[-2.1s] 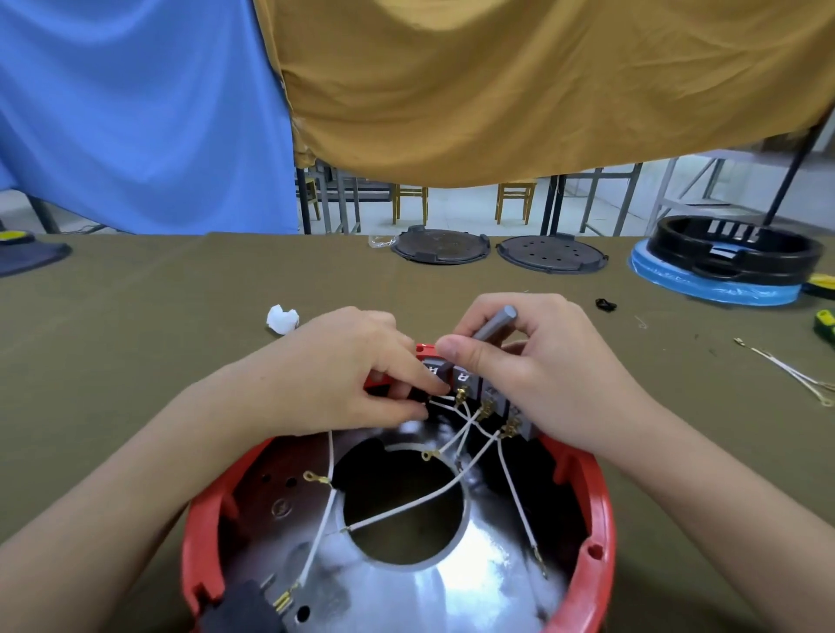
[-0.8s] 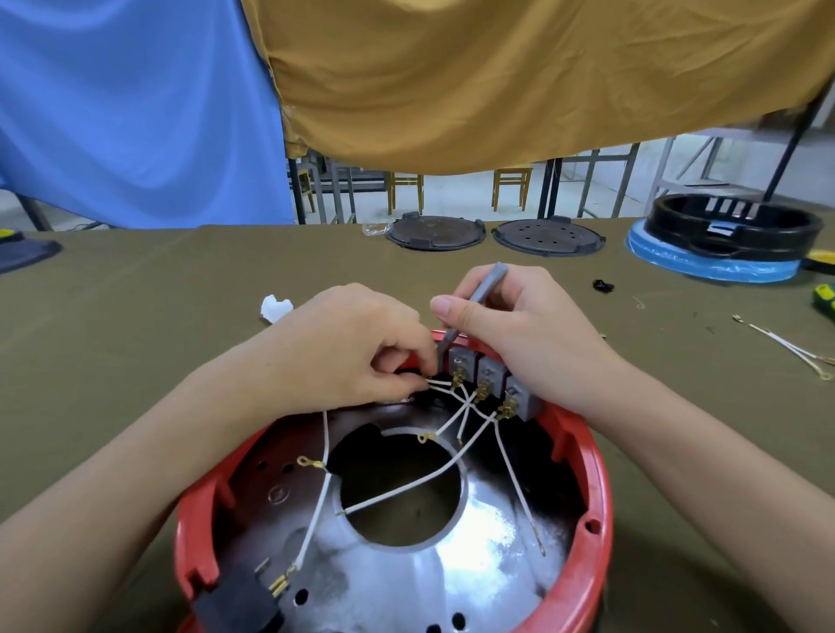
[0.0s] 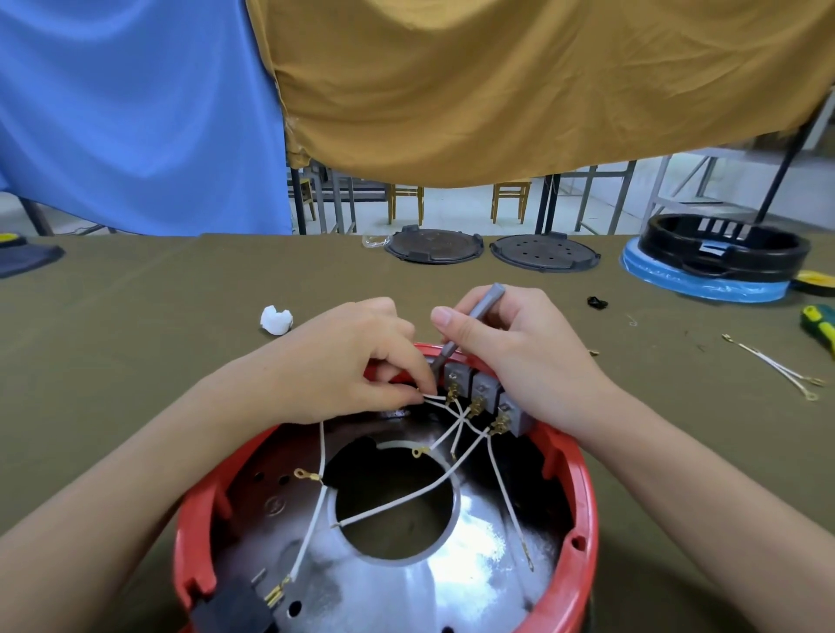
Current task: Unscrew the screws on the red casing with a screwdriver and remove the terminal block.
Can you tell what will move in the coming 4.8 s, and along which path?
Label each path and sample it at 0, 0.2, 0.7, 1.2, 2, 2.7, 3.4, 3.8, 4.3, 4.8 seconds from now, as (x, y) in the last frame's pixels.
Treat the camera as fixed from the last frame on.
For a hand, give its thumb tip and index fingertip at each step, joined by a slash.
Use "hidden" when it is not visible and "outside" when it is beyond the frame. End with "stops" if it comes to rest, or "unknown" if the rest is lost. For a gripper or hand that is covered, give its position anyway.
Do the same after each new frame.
gray precision screwdriver: (475, 315) (475, 308) (469, 315) (486, 309) (464, 329) (469, 328) stops
white wire with three brass terminals: (458, 407) (458, 404) (456, 406) (455, 406) (427, 413) (424, 413) (422, 413) (422, 413) (420, 415) (416, 420)
left hand: (428, 398)/(435, 399) (429, 398)/(439, 397) (427, 400)/(435, 399) (421, 404)/(435, 399) (412, 409)/(414, 406) (408, 407)/(415, 402) (410, 406)/(416, 401) (408, 406)/(415, 403) (408, 410)/(415, 405) (407, 413)/(415, 411)
right hand: (432, 310)/(450, 344) (434, 304)/(451, 338) (430, 310)/(451, 348) (447, 290)/(465, 336) (417, 330)/(437, 357) (420, 328)/(441, 358) (422, 328)/(440, 354) (422, 326)/(442, 354) (425, 319)/(446, 352) (430, 316)/(446, 349)

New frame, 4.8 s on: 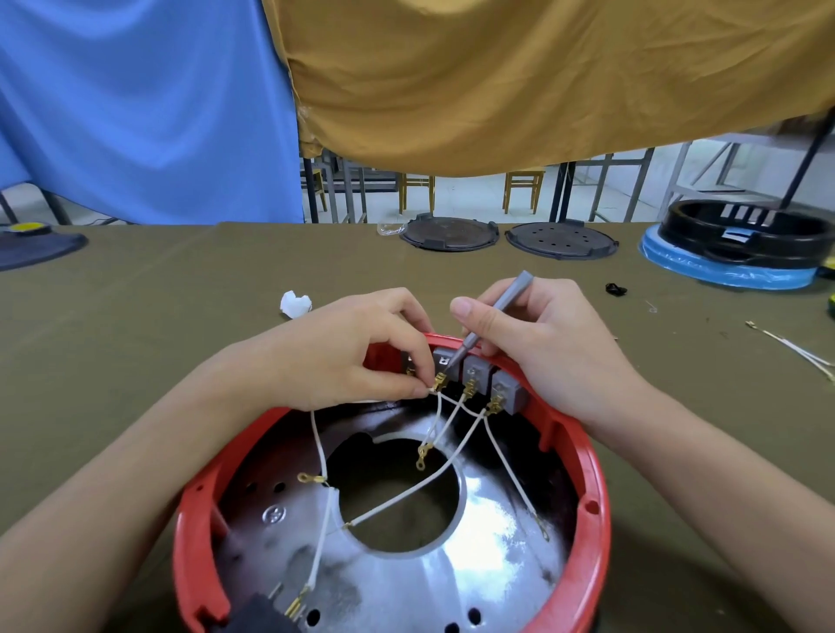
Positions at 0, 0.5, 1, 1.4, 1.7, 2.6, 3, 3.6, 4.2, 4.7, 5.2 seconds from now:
gray precision screwdriver: (496, 308) (489, 312) (495, 313) (517, 278) (493, 298) (537, 284) (496, 281) (507, 306) (495, 317) (490, 320) (492, 312)
round red casing: (393, 509) (393, 509) (393, 509) (393, 509) (393, 509) (366, 519) (386, 507) (428, 510) stops
white wire with three brass terminals: (438, 402) (439, 402) (425, 397) (450, 340) (451, 319) (549, 370) stops
short white wire: (446, 423) (446, 423) (446, 423) (446, 423) (446, 423) (446, 423) (446, 423) (446, 423) (433, 420) (423, 418) (424, 416)
left hand: (430, 395)/(437, 393) (430, 395)/(434, 392) (429, 389)/(434, 387) (426, 334)/(426, 335) (433, 318)/(440, 315) (409, 358)/(438, 341) (400, 347)/(427, 337) (424, 385)/(432, 378) (463, 388)/(426, 396) (451, 377)/(428, 394) (450, 376)/(427, 393)
right hand: (453, 299)/(469, 333) (445, 303)/(464, 335) (460, 290)/(470, 336) (480, 269)/(470, 294) (448, 322)/(463, 302) (535, 292)/(525, 281) (488, 275)/(467, 296) (479, 308)/(493, 334) (473, 310)/(474, 340) (466, 311)/(469, 337) (469, 302)/(469, 327)

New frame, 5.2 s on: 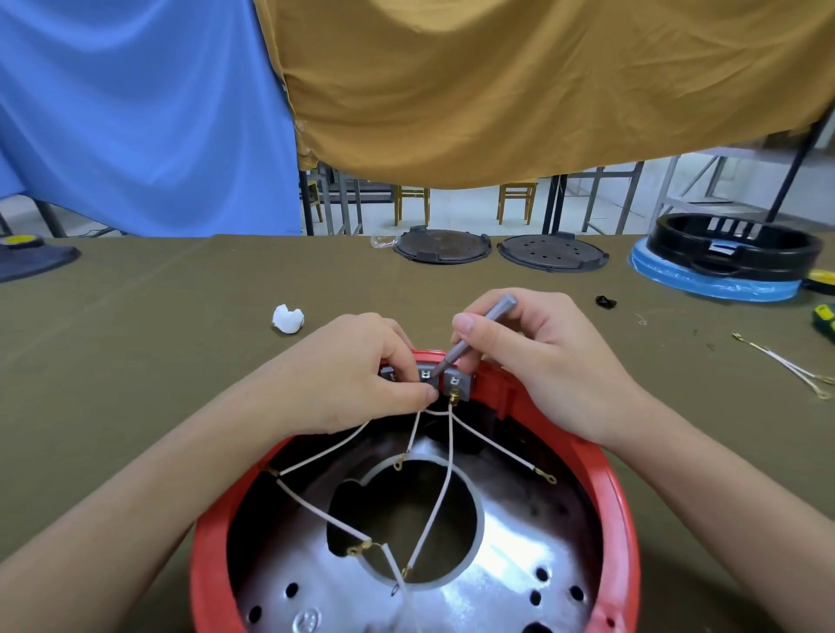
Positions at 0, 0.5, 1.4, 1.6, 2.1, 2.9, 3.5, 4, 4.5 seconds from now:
gray precision screwdriver: (480, 328) (482, 328) (481, 329) (482, 329) (480, 330) (479, 330) (499, 302) (497, 287) (538, 275)
short white wire: (414, 431) (412, 431) (412, 432) (412, 433) (410, 432) (403, 437) (402, 391) (431, 324) (477, 300)
left hand: (439, 391)/(416, 407) (439, 391)/(417, 410) (439, 393)/(415, 413) (439, 395)/(415, 415) (438, 395)/(413, 414) (436, 400)/(412, 419) (443, 359)/(427, 374) (431, 315)/(427, 320) (428, 343)/(424, 305)
right hand: (457, 318)/(457, 342) (461, 314)/(461, 340) (460, 315)/(459, 341) (462, 311)/(462, 337) (459, 314)/(459, 341) (461, 308)/(462, 346) (503, 271)/(478, 299) (446, 336)/(470, 304) (487, 310)/(508, 287)

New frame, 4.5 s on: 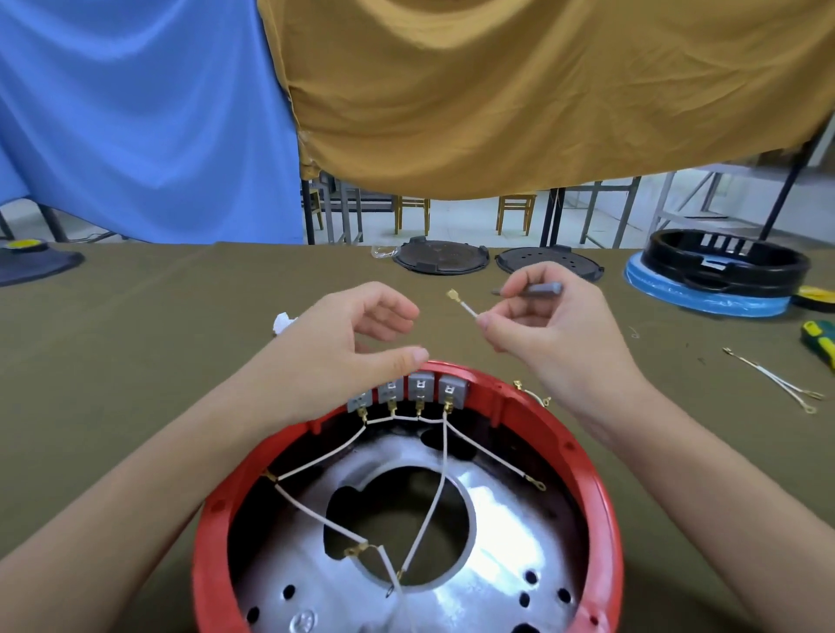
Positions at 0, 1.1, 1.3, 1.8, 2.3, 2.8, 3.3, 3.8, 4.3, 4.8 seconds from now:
gray precision screwdriver: (532, 290) (486, 311) (483, 330) (476, 336) (466, 323) (483, 363) (483, 353) (485, 347) (496, 353) (494, 352)
round red casing: (407, 535) (391, 537) stops
long white wire: (437, 495) (437, 495) (437, 495) (432, 498) (410, 495) (403, 499) (405, 492) stops
left hand: (426, 354)/(422, 317) (410, 383)/(427, 375) (435, 414)/(434, 411) (461, 418)/(430, 422) (452, 403)/(427, 416) (450, 407)/(433, 422) (447, 410)/(430, 422) stops
right hand: (484, 323)/(504, 300) (482, 274)/(485, 311) (469, 290)/(484, 330) (463, 301)/(483, 342) (438, 319)/(473, 349) (445, 371)/(464, 384) (447, 350)/(468, 373) (455, 329)/(477, 364) (468, 356)/(483, 373) (472, 343)/(480, 359)

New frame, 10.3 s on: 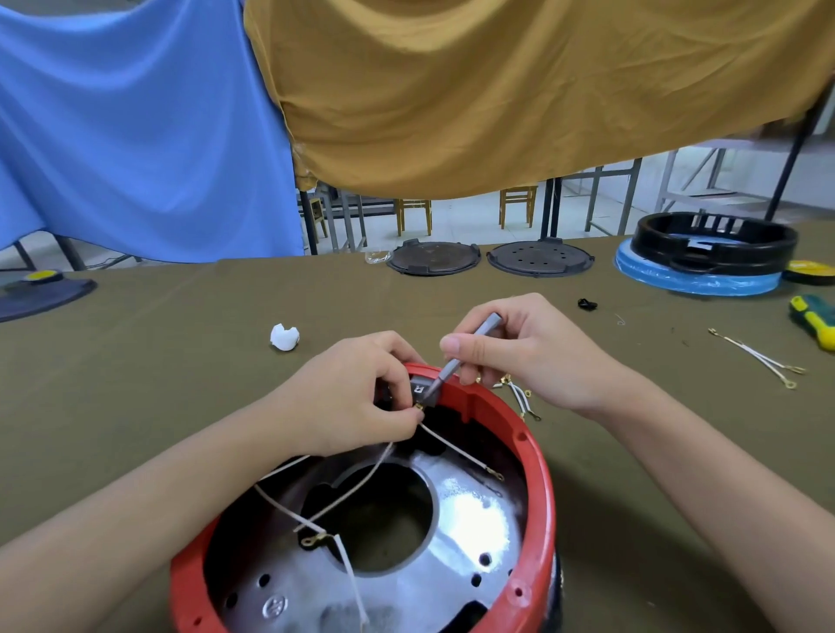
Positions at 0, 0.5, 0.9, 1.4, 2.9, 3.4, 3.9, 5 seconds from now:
gray precision screwdriver: (466, 348) (478, 315) (443, 298) (502, 292) (457, 330) (451, 345) (450, 351) (451, 367)
round red casing: (364, 527) (364, 527) (364, 527) (364, 527) (408, 520) (384, 533) stops
long white wire: (363, 482) (348, 454) (404, 361) (465, 309) (488, 374) hidden hidden hidden
left hand: (420, 417)/(402, 428) (425, 393)/(410, 403) (380, 299)/(382, 311) (360, 308)/(374, 300) (362, 392)/(382, 384) (391, 425)/(388, 410) (419, 426)/(412, 419) (416, 424)/(419, 422)
right hand: (443, 341)/(452, 361) (482, 275)/(469, 310) (424, 340)/(422, 307) (473, 319)/(479, 298) (444, 306)/(440, 338) (418, 350)/(437, 363) (416, 350)/(434, 368) (412, 382)/(423, 385)

